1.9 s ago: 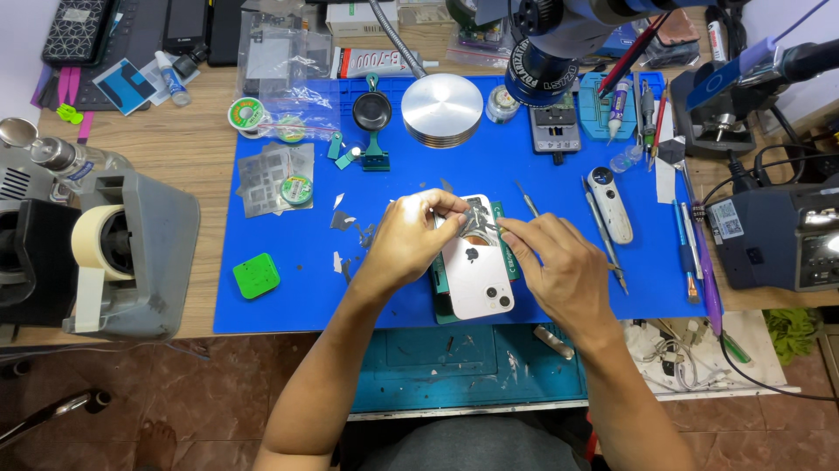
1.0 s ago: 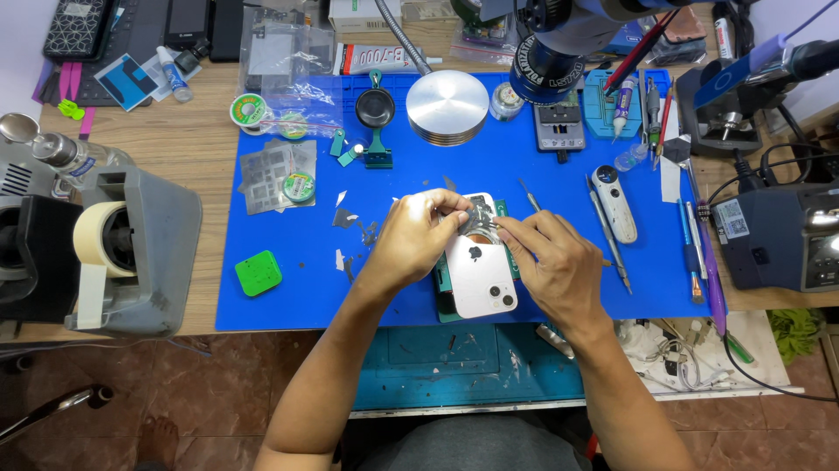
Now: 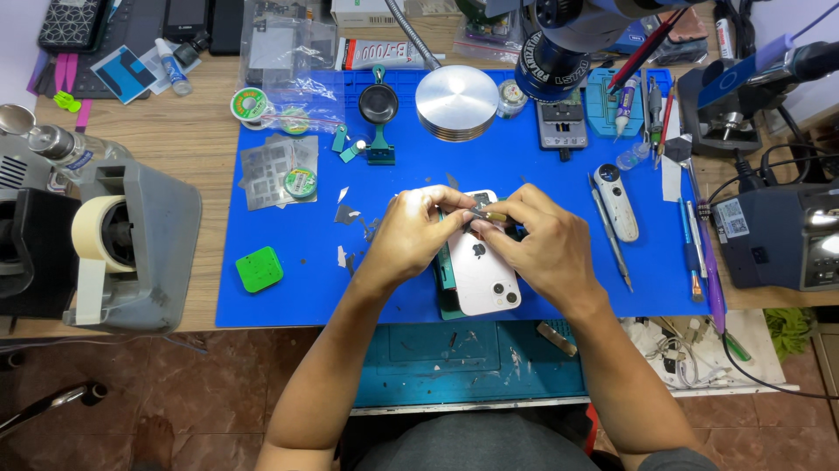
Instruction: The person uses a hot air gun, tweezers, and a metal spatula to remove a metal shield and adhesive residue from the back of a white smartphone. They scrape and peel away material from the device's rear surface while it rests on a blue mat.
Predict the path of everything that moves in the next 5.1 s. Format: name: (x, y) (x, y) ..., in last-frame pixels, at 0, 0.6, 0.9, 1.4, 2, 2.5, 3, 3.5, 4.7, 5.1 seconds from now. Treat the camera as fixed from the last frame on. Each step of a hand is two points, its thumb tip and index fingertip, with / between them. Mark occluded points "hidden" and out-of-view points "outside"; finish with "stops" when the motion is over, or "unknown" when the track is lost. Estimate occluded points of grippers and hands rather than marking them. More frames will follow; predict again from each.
black-handled precision knife with brass ends: (516, 225) (517, 214) (515, 214) (517, 208) (525, 203) (519, 213) (522, 211) (522, 212) (580, 219) (602, 249)
right hand: (480, 224)/(484, 217) (487, 218)/(490, 216) (486, 215)/(486, 213) (491, 208)/(485, 213) (492, 200)/(490, 194) (489, 218)/(488, 213) (489, 216)/(489, 213) (496, 210)/(486, 212) (557, 201)/(552, 191) (480, 223)/(481, 216)

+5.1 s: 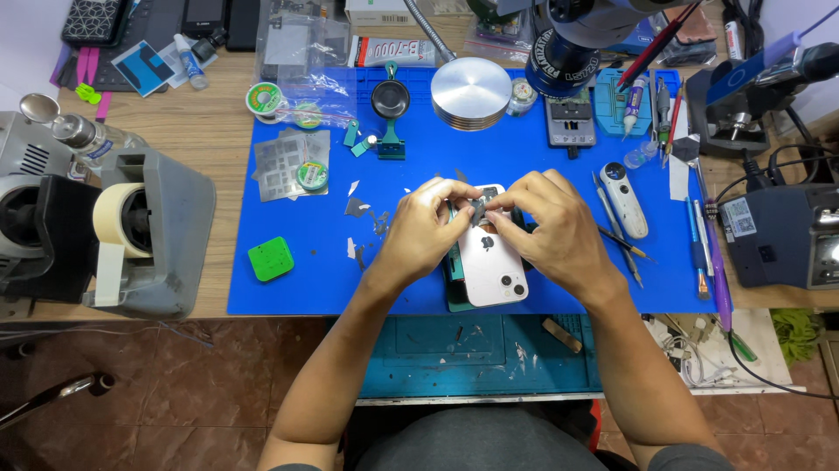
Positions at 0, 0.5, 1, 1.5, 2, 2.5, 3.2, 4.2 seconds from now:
double-ended metal spatula: (574, 261) (574, 261) (574, 261) (574, 261) (565, 239) (558, 221) (594, 228) (585, 241)
left hand: (466, 213)/(477, 195) (460, 217)/(464, 208) (468, 232)/(465, 220) (470, 228)/(470, 220) (469, 223)/(470, 216) (475, 216)/(467, 214) stops
right hand: (488, 215)/(490, 207) (482, 220)/(476, 217) (483, 211)/(482, 201) (491, 212)/(490, 208) (498, 213)/(491, 213) (562, 236)/(570, 230) (549, 222)/(561, 215) (529, 225)/(537, 222)

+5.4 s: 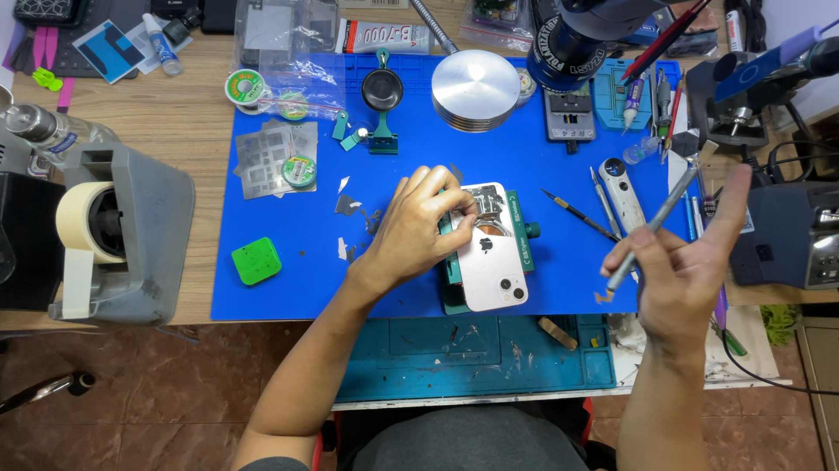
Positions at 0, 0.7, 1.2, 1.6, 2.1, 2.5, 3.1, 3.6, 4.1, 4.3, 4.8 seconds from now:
double-ended metal spatula: (652, 226) (643, 244) (592, 254) (591, 250) (594, 241) (591, 233) (591, 233) (590, 232) stops
left hand: (470, 217)/(469, 216) (480, 217)/(467, 215) (480, 217)/(467, 216) (476, 220)/(476, 214) (483, 216)/(485, 214) (482, 215)/(487, 214) (483, 216)/(487, 214) (483, 215)/(486, 218) stops
right hand: (641, 225)/(743, 171) (597, 224)/(591, 207) (519, 228)/(524, 223) (521, 224)/(524, 222) (523, 221)/(523, 217) (529, 216)/(524, 218) (529, 214)/(521, 217) (522, 217)/(517, 218) (516, 219)/(514, 216) stops

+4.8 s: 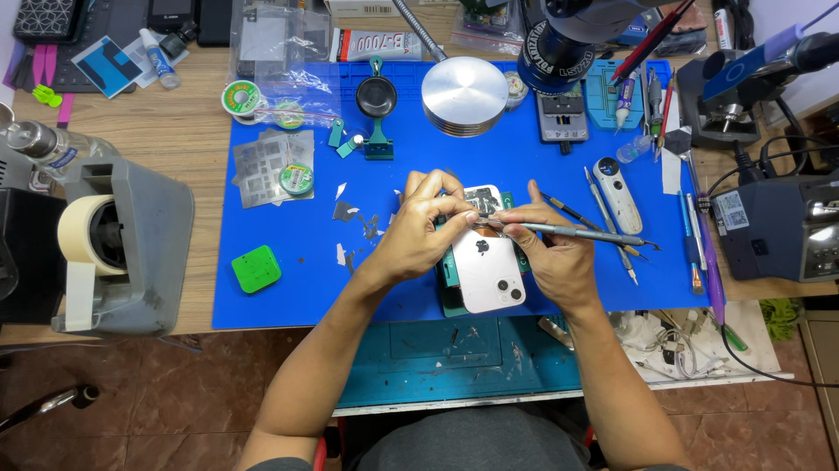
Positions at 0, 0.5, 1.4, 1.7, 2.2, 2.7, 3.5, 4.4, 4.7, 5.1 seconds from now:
double-ended metal spatula: (574, 233) (574, 221) (566, 223) (571, 220) (575, 221) (577, 217) (579, 210) (583, 202) (624, 184) (578, 233)
small dark back-glass shard: hidden (476, 211) (470, 209) (472, 211) (408, 192) hidden hidden hidden hidden hidden
left hand: (476, 218)/(476, 224) (474, 217)/(481, 215) (464, 215)/(464, 217) (465, 213)/(465, 214) (398, 199)/(403, 194) (361, 224)/(369, 220) (459, 238)/(464, 227) (466, 237)/(473, 225) (471, 235)/(472, 224) (470, 228)/(472, 225)
right hand: (504, 225)/(503, 218) (504, 221)/(502, 215) (495, 224)/(494, 214) (501, 223)/(498, 214) (501, 226)/(501, 216) (507, 231)/(507, 215) (510, 229)/(506, 216) (516, 224)/(512, 212) (577, 193)/(567, 213) (566, 241)/(602, 282)

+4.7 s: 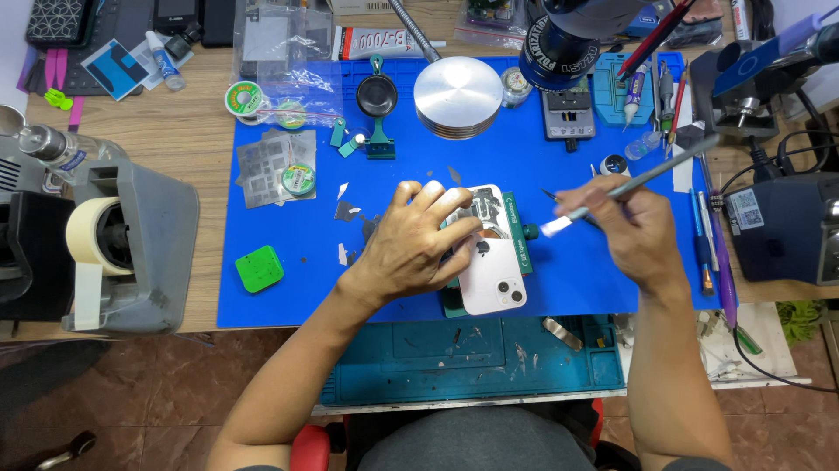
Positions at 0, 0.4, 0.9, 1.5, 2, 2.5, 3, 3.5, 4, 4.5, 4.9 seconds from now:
double-ended metal spatula: (632, 183) (583, 233) (539, 234) stops
flat steel scalpel: hidden hidden hidden hidden hidden (686, 96) (692, 72) (753, 107) (719, 130) (730, 132) (806, 116)
thin metal-handled brush: hidden hidden hidden hidden hidden (676, 124) (669, 100) (692, 134) (716, 171) (728, 174) (739, 177)
left hand: (472, 237)/(474, 225) (471, 230)/(473, 226) (475, 234)/(477, 227) (434, 200)/(438, 191) (436, 223)/(437, 214) (441, 248)/(434, 242) (433, 254)/(435, 247) (426, 254)/(428, 245) (421, 250)/(427, 242) stops
right hand: (582, 193)/(571, 213) (571, 242)/(608, 284) (663, 225)/(665, 221) (660, 91)/(663, 87) (669, 104)/(678, 108) (698, 123)/(700, 134) (688, 94)/(684, 126) (737, 99)/(732, 100) (748, 118)/(740, 160) (717, 137)/(715, 153) (793, 123)/(782, 124)

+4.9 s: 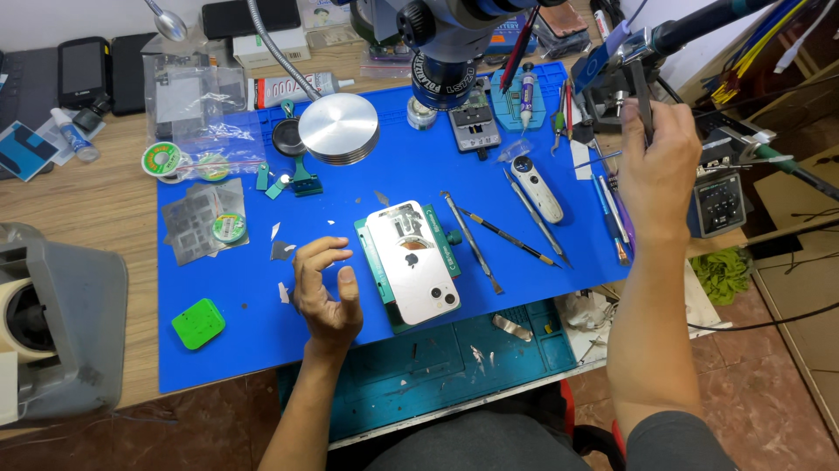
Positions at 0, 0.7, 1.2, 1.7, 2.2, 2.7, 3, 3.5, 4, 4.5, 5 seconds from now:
flat steel scalpel: (642, 98) (518, 146) (557, 148) (538, 244) (490, 254) (490, 250) (487, 249) (481, 254) stops
thin metal-handled brush: (608, 156) (588, 217) stops
left hand: (344, 269)/(351, 259) (333, 267)/(340, 258) (351, 264)/(345, 257) (353, 237)/(374, 222) (373, 232)/(388, 201) (376, 234)/(393, 207) (391, 224)/(399, 218) (399, 231)/(405, 226) (399, 229)/(407, 226) (390, 231)/(398, 229) (391, 235)/(398, 234)
right hand: (633, 105)/(630, 107) (532, 150)/(509, 136) (546, 157)/(563, 126) (512, 227)/(495, 227) (457, 241)/(457, 238) (457, 238)/(457, 234) (455, 236)/(454, 232) (453, 243)/(451, 236) stops

